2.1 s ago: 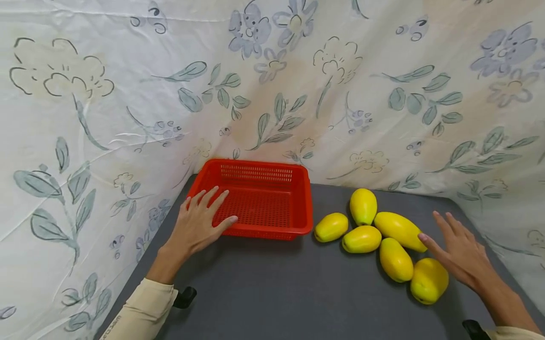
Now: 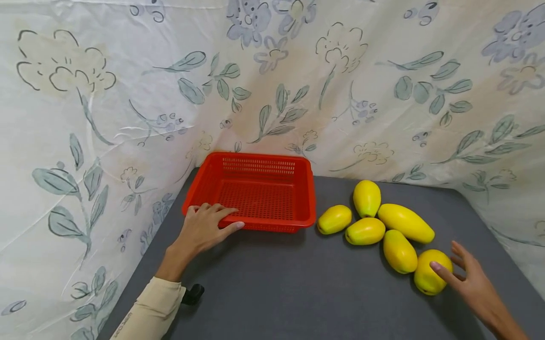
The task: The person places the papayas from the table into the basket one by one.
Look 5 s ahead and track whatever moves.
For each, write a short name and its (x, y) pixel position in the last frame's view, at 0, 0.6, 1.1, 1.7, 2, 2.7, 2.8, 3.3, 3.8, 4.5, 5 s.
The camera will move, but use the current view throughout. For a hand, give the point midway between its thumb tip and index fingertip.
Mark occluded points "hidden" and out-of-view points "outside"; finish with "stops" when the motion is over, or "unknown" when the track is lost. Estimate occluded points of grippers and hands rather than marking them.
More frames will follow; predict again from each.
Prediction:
yellow papaya: (433, 272) (433, 271) (434, 272) (438, 262) (432, 251) (409, 242) (405, 241) (392, 230) (377, 221) (348, 219) (333, 212)
right hand: (449, 250) (436, 258) (436, 261) (444, 250) (437, 241) (415, 231) (412, 229) (398, 220) (382, 213) (355, 212) (339, 204)

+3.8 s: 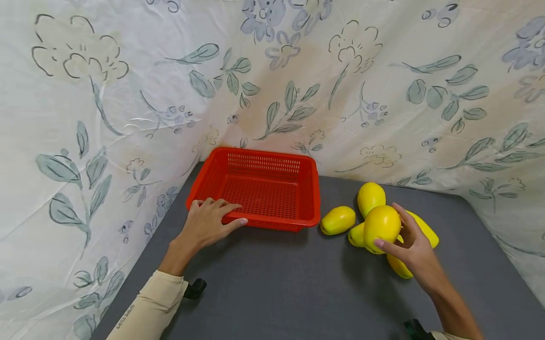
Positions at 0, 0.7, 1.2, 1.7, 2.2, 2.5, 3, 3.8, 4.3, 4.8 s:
yellow papaya: (381, 229) (352, 224) (337, 216) (319, 199) (228, 184) stops
right hand: (388, 220) (360, 217) (344, 208) (337, 200) (341, 207) (346, 211) (356, 218) (381, 223) (398, 228) (414, 236)

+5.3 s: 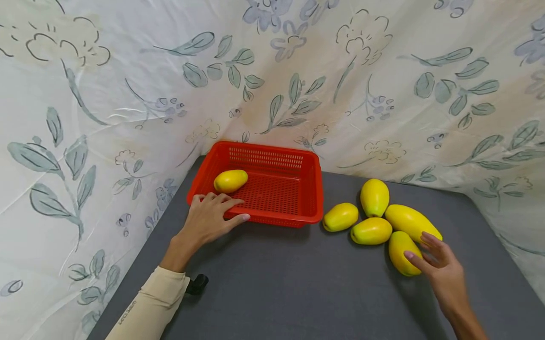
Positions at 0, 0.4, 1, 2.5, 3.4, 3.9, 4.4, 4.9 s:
yellow papaya: (405, 253) (404, 254) (403, 254) (393, 231) (364, 219) (352, 212) (335, 208) (308, 196)
right hand: (419, 241) (411, 245) (409, 247) (403, 226) (374, 215) (359, 208) (346, 203) (341, 200)

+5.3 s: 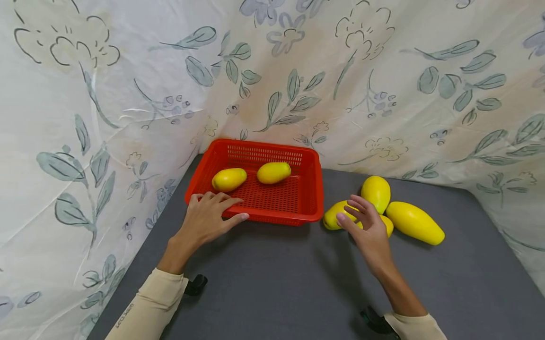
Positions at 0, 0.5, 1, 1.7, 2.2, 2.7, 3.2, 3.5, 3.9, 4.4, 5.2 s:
yellow papaya: (376, 228) (376, 228) (376, 228) (376, 228) (375, 233) (378, 239) (380, 239) (381, 240) (381, 239) (378, 238) (365, 229)
right hand: (348, 206) (354, 212) (362, 218) (382, 219) (388, 220) (385, 223) (382, 228) (383, 228) (383, 228) (384, 227) (373, 219)

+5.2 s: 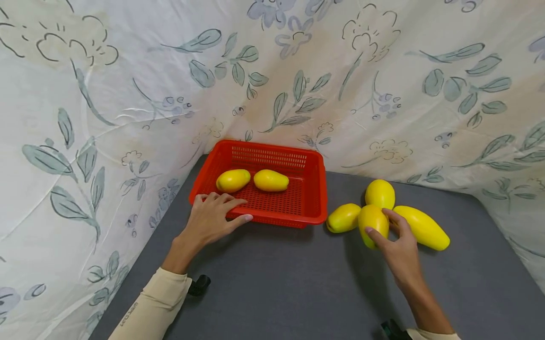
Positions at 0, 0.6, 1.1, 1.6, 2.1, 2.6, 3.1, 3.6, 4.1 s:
yellow papaya: (373, 226) (356, 214) (342, 207) (306, 200) (299, 185) stops
right hand: (380, 217) (362, 207) (349, 200) (337, 197) (341, 202) (344, 207) (350, 210) (356, 209) (357, 210)

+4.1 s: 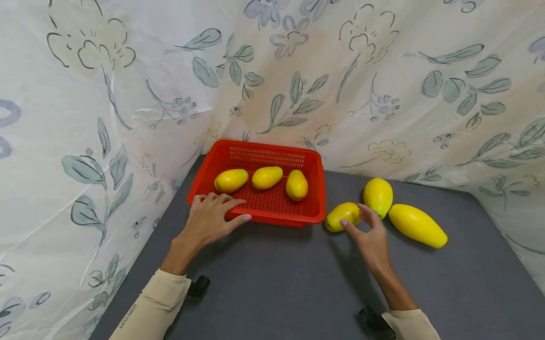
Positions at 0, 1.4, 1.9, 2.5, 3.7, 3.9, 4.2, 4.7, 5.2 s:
yellow papaya: (343, 217) (350, 224) (351, 224) (349, 218) (337, 205) (332, 203) (324, 201) (279, 201) (279, 201)
right hand: (353, 213) (353, 218) (354, 217) (354, 211) (344, 200) (339, 199) (336, 198) (338, 202) (347, 206)

